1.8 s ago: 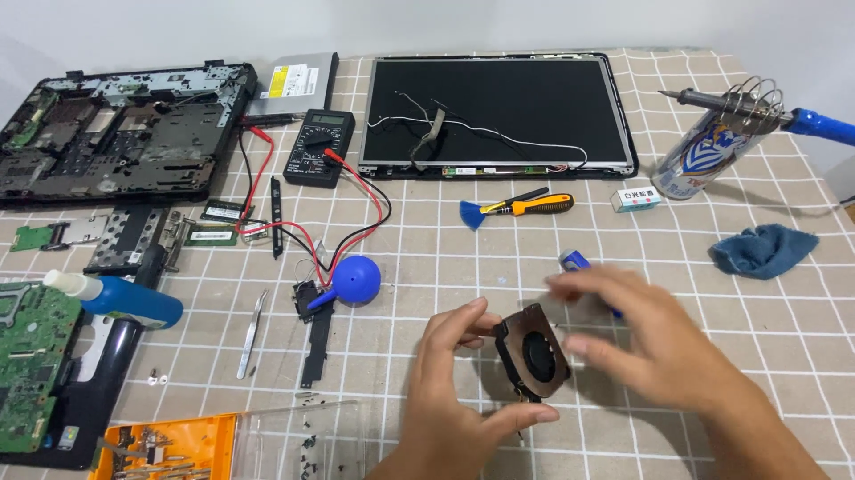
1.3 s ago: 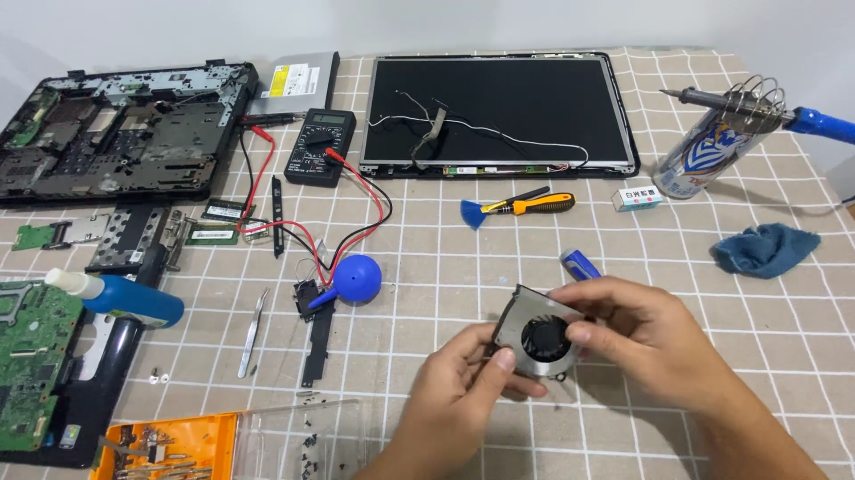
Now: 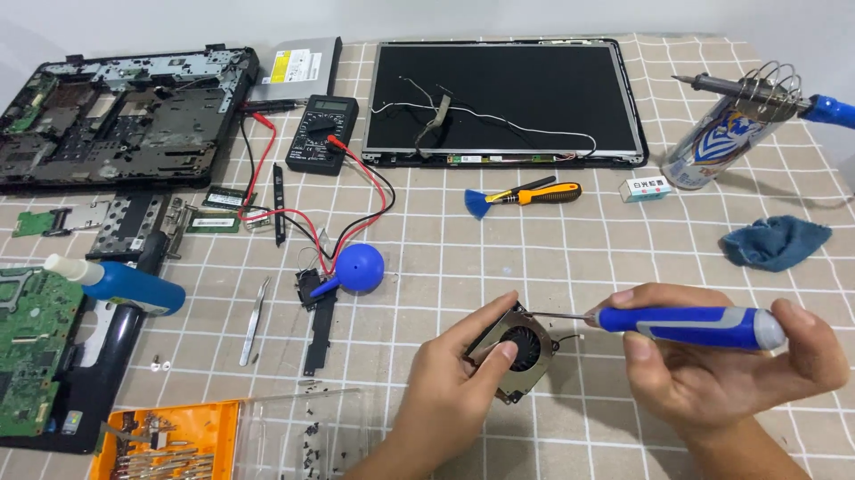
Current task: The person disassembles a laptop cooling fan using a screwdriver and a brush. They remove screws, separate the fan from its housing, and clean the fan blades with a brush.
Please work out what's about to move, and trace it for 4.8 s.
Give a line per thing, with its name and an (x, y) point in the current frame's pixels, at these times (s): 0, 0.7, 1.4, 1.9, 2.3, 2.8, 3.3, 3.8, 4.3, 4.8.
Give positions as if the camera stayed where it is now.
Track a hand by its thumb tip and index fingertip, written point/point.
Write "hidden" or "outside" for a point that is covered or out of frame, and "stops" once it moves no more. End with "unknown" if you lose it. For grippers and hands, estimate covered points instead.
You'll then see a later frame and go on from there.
blue and grey screwdriver: (668, 325) (666, 325) (656, 329) (655, 333) (643, 335) (645, 317) (644, 328) (633, 313) (636, 310) (647, 300)
left hand: (508, 350)/(517, 296) (509, 349)/(518, 300) (507, 351)/(516, 299) (509, 351)/(518, 303) (509, 351)/(517, 305) (511, 355)/(518, 310) (512, 354)/(519, 309) (510, 355)/(513, 310) (515, 357)/(517, 312) (516, 358)/(512, 338)
right hand: (634, 327)/(753, 325) (628, 328)/(759, 316) (618, 336)/(738, 330) (616, 337)/(736, 343) (634, 359)/(735, 347) (653, 338)/(734, 308) (666, 342)/(748, 313) (652, 319)/(716, 292) (675, 313)/(707, 281) (689, 312)/(762, 251)

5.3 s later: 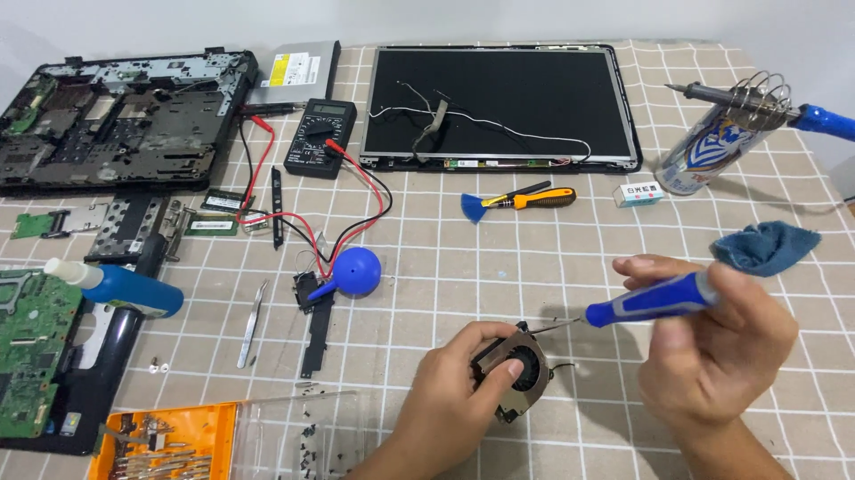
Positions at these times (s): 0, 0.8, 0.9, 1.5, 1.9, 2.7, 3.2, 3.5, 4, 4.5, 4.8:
blue and grey screwdriver: (639, 304) (639, 311) (641, 304) (637, 309) (644, 309) (647, 307) (643, 303) (636, 309) (637, 293) (637, 287) (645, 296)
right hand: (676, 316)/(727, 279) (642, 327)/(725, 289) (670, 315)/(731, 273) (657, 323)/(719, 274) (672, 319)/(729, 263) (663, 328)/(712, 268) (653, 311)/(721, 262) (652, 322)/(710, 277) (676, 305)/(707, 251) (632, 301)/(708, 241) (637, 301)/(718, 236)

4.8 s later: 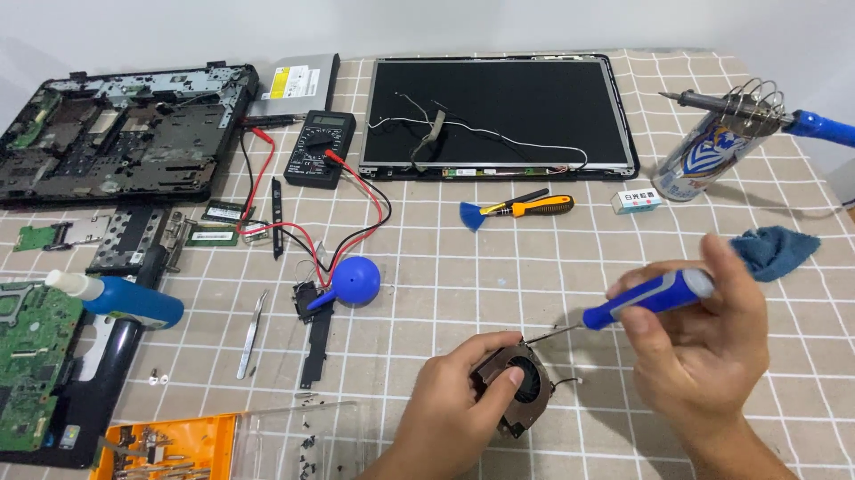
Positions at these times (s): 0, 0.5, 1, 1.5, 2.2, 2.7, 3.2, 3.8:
blue and grey screwdriver: (636, 301) (640, 291) (676, 266) (608, 299) stops
left hand: (514, 371)/(522, 342) (512, 370)/(519, 340) (512, 371)/(519, 338) (511, 372)/(519, 339) (513, 371)/(521, 337) (513, 379)/(522, 351) (538, 411)/(521, 333) (536, 437)/(533, 331)
right hand: (632, 306)/(710, 240) (664, 297)/(693, 239) (684, 246)/(725, 194) (548, 329)/(540, 314) (522, 343)/(529, 336) (554, 328)/(557, 325) (556, 329)/(556, 322) (540, 335)/(543, 331)

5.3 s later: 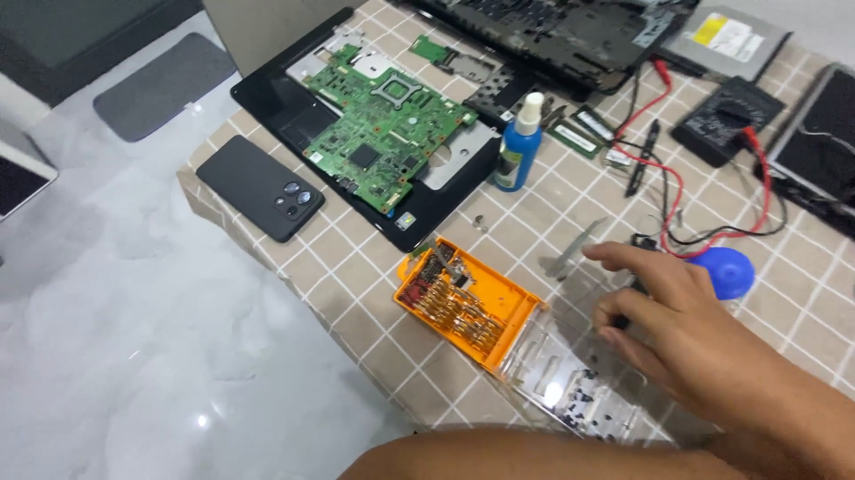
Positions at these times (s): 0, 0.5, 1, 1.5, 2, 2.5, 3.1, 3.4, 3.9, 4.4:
right hand: (607, 331)/(605, 335) (560, 341)/(549, 328) (739, 372)/(730, 353) outside outside outside outside outside outside outside

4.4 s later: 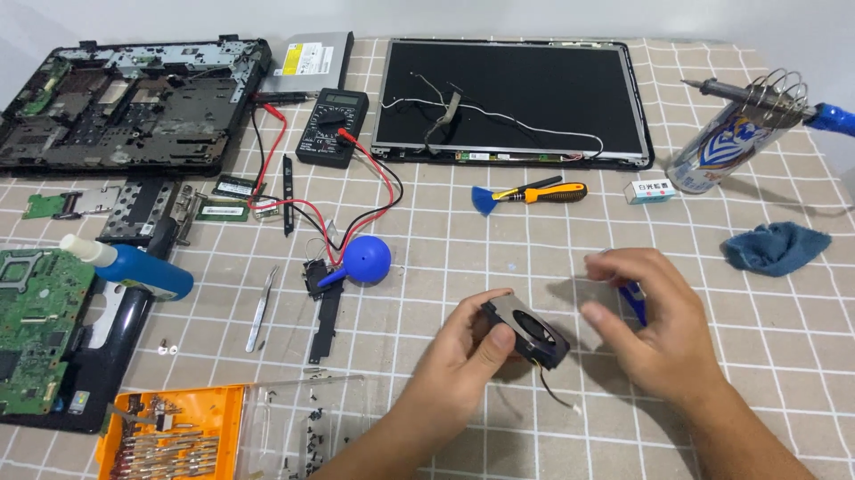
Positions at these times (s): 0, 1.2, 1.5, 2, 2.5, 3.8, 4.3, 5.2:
laptop cooling fan: (528, 331) (469, 284) (437, 279) (427, 280) (431, 279) (446, 271) (447, 272) (429, 269)
orange and black screwdriver: (549, 193) (582, 226) (535, 325) (525, 332) (528, 327) (524, 317) (525, 312) (519, 294)
left hand: (506, 330)/(512, 296) (454, 296)/(439, 272) (443, 299)/(412, 271) (429, 285)/(400, 268) (434, 283)/(413, 263) (459, 293)/(431, 256) (477, 306)/(427, 256) (469, 299)/(407, 254)
right hand: (588, 309)/(587, 268) (549, 259)/(560, 248) (529, 344)/(532, 332) (523, 342)/(520, 342) (525, 336)/(519, 336) (531, 315)/(513, 326) (537, 311)/(512, 316) (532, 296)/(514, 291)

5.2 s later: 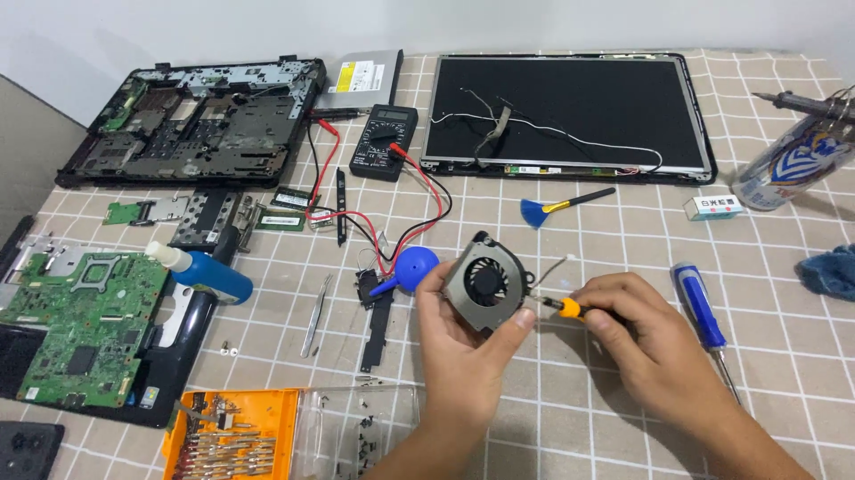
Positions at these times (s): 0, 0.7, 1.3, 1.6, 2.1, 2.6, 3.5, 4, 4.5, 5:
laptop cooling fan: (486, 283) (568, 345) (585, 352) (592, 357) (598, 354) (586, 345) (598, 373) stops
blue and grey screwdriver: (704, 317) (704, 317) (704, 317) (704, 317) (704, 317) (704, 317) (811, 313) (686, 374) (678, 375) (679, 377)
orange and black screwdriver: (577, 311) (610, 313) stops
left hand: (528, 314)/(463, 267) (592, 390)/(563, 298) (611, 408)/(590, 311) (574, 384)/(587, 312) (623, 415)/(588, 303) (608, 401)/(560, 284) (604, 435)/(596, 337) (595, 431)/(595, 344) stops
right hand: (591, 314)/(570, 307) (593, 381)/(577, 274) (599, 408)/(581, 310) (616, 423)/(585, 321) (608, 409)/(595, 316) (628, 390)/(613, 280) (830, 311)/outside (679, 392)/(758, 331) (669, 396)/(742, 335) (672, 398)/(745, 336)

